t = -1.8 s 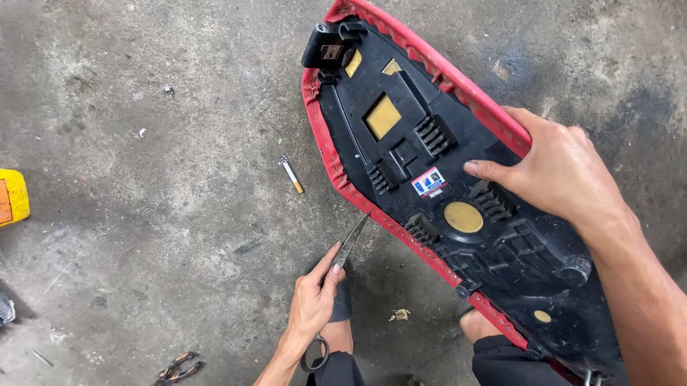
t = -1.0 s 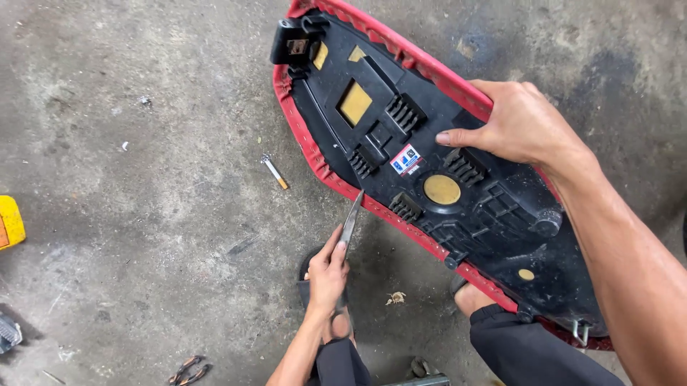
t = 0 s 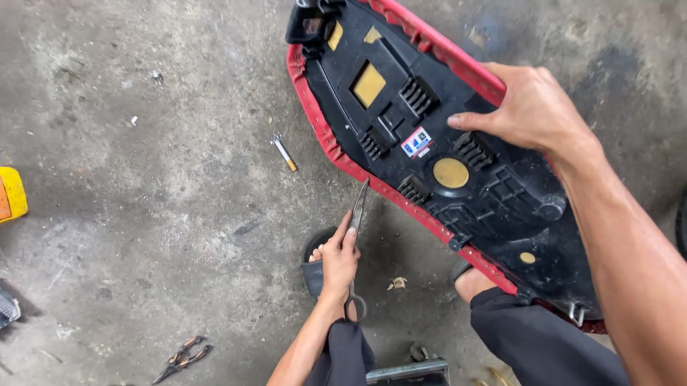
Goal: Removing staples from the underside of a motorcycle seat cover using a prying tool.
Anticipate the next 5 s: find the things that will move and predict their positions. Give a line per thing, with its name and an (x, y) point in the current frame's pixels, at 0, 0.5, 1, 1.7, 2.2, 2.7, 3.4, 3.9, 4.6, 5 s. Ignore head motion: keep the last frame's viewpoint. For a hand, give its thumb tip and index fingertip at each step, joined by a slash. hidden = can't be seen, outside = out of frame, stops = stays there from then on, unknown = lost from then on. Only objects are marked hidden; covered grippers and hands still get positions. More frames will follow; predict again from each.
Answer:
large metal scissors: (352, 236) (332, 238) (339, 227) (325, 228) (328, 226) (336, 214) (333, 224) (349, 208) (334, 235) (331, 241)
left hand: (351, 231)/(349, 212) (330, 237)/(330, 214) (338, 229)/(336, 203) (325, 223)/(328, 204) (328, 220)/(326, 197) (333, 206)/(335, 188) (333, 225)/(328, 198) (347, 201)/(345, 183) (333, 228)/(329, 206) (331, 241)/(327, 218)

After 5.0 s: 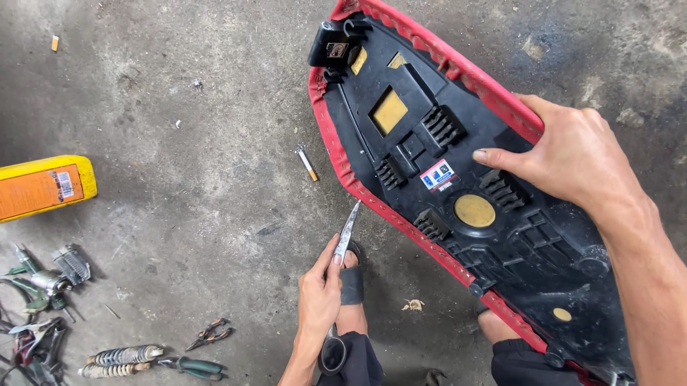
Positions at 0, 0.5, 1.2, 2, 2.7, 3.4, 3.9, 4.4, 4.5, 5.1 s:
red and black motorcycle seat: (482, 202) (483, 205) (475, 212) (488, 217) (511, 288) (526, 262) (506, 264) (505, 265) (507, 259) (512, 256)
large metal scissors: (337, 261) (337, 259) (350, 256) (348, 244) (334, 264) (321, 284) (328, 301) (330, 296) (327, 287) (328, 284)
left hand: (336, 261)/(336, 236) (337, 256)/(337, 233) (346, 247)/(347, 226) (348, 237)/(352, 218) unknown
right hand: (478, 155)/(501, 104) (479, 159)/(499, 111) (469, 166)/(481, 111) (478, 163)/(509, 118) (465, 247)/(489, 168) (456, 198)/(518, 119) (464, 208)/(501, 149) (462, 180)/(496, 155) (465, 176)/(497, 158) (469, 167)/(500, 148)

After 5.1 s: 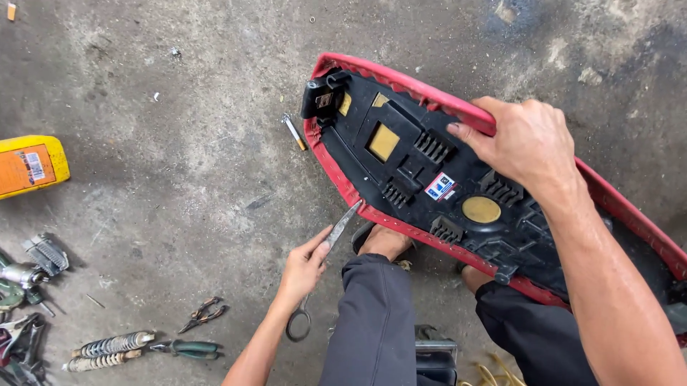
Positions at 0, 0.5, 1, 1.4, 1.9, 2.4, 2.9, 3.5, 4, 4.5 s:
large metal scissors: (324, 249) (323, 266) (323, 246) (328, 272) (349, 256) (344, 268) (348, 267) (347, 269) (352, 268) (336, 260)
left hand: (326, 244)/(331, 226) (325, 263)/(329, 242) (326, 242)/(331, 225) (330, 273)/(335, 252) (346, 265)/(347, 243) (343, 268)/(346, 249) (348, 265)/(350, 246) (345, 267)/(347, 246) (348, 260)/(351, 247) (336, 259)/(342, 239)
right hand: (450, 126)/(476, 109) (449, 127)/(475, 114) (448, 129)/(474, 112) (448, 130)/(473, 113) (445, 135)/(474, 126) (451, 130)/(478, 116) (449, 135)/(473, 124) (452, 138)/(467, 118) (456, 136)/(468, 118) (452, 129)/(479, 124)

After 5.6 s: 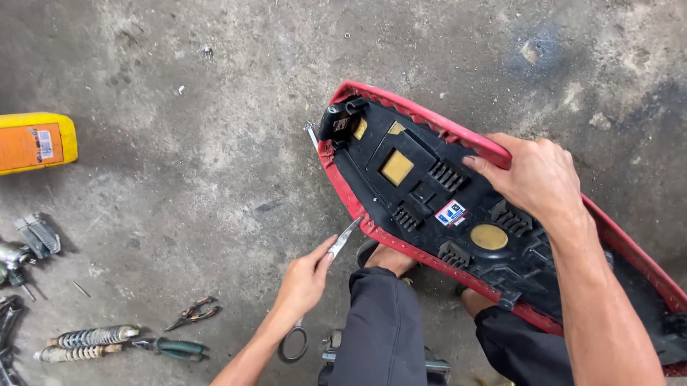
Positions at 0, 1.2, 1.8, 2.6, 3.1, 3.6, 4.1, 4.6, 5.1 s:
red and black motorcycle seat: (497, 231) (496, 216) (499, 224) (499, 222) stops
large metal scissors: (326, 259) (318, 263) (329, 271) (319, 272) (320, 266) (321, 277) (310, 262) (315, 272) (319, 271)
left hand: (328, 259)/(336, 238) (320, 261)/(327, 243) (330, 265)/(335, 250) (321, 267)/(325, 250) (321, 259)/(328, 240) (323, 271)/(324, 251) (314, 256)/(322, 239) (318, 257)/(324, 244) (321, 261)/(324, 244)
right hand: (466, 161)/(485, 151) (460, 155)/(474, 141) (460, 158)/(475, 142) (463, 156)/(477, 140) (457, 159)/(472, 142) (463, 157)/(476, 141) (455, 161)/(470, 143) stops

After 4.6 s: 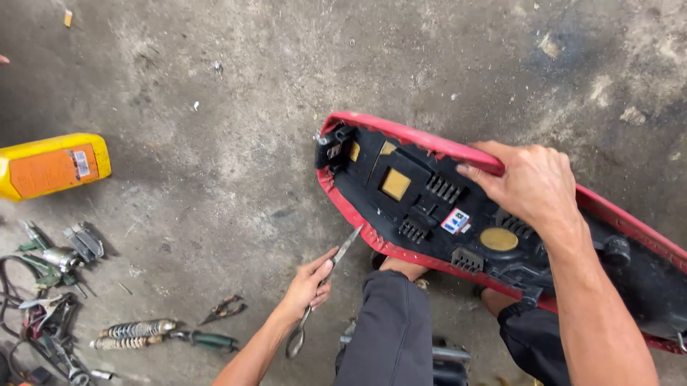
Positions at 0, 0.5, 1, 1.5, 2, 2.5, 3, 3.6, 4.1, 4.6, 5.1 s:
red and black motorcycle seat: (506, 233) (504, 229) (506, 228) (506, 229) (508, 232) (510, 237) (509, 239) (525, 248) (525, 251) (516, 248) (510, 225)
large metal scissors: (326, 272) (330, 271) (329, 278) (339, 278) (352, 268) (351, 276) (355, 256) (356, 274) (355, 256) (322, 278) (328, 264)
left hand: (329, 258)/(335, 243) (331, 262)/(335, 244) (330, 276)/(336, 255) (339, 275)/(343, 254) (353, 266)/(353, 245) (349, 276)/(351, 253) (354, 266)/(355, 241) (357, 261)/(358, 242) (355, 245)/(364, 244) (321, 274)/(325, 248) (326, 259)/(333, 238)
right hand: (463, 165)/(479, 142) (462, 163)/(480, 143) (464, 162)/(480, 142) (463, 167)/(479, 143) (463, 170)/(479, 145) (465, 171)/(484, 149) (457, 172)/(476, 149) (478, 171)/(484, 150) (481, 173)/(489, 150) (462, 186)/(487, 135) (451, 152)/(487, 150)

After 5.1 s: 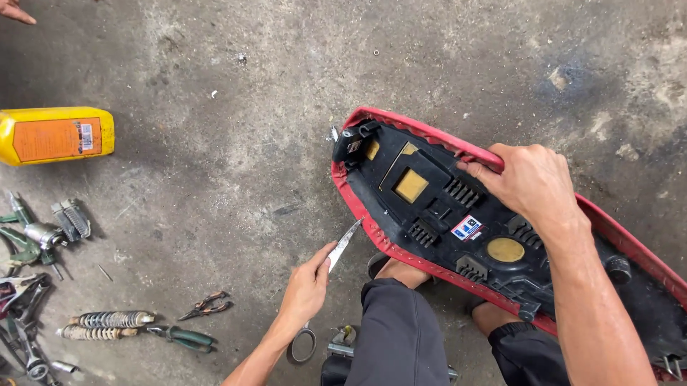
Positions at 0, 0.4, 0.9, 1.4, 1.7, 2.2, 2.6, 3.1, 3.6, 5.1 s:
red and black motorcycle seat: (512, 243) (508, 245) (505, 242) (509, 245) (504, 242) (509, 240) (502, 240) (501, 240) (504, 246) (498, 241)
large metal scissors: (327, 268) (349, 246) (324, 263) (349, 254) (322, 276) (339, 258) (318, 262) (329, 256) (324, 264) (316, 255)
left hand: (327, 263)/(334, 243) (347, 239)/(354, 226) (325, 261)/(333, 241) (348, 252)/(355, 233) (323, 270)/(330, 251) (338, 252)/(344, 238) (319, 259)/(325, 239) (327, 260)/(331, 237) (324, 261)/(327, 241) (316, 254)/(319, 233)
right hand: (462, 169)/(494, 171) (466, 165)/(484, 157) (463, 169)/(482, 162) (466, 167)/(485, 159) (462, 167)/(482, 161) (465, 165)/(485, 160) (456, 169)/(481, 164) stops

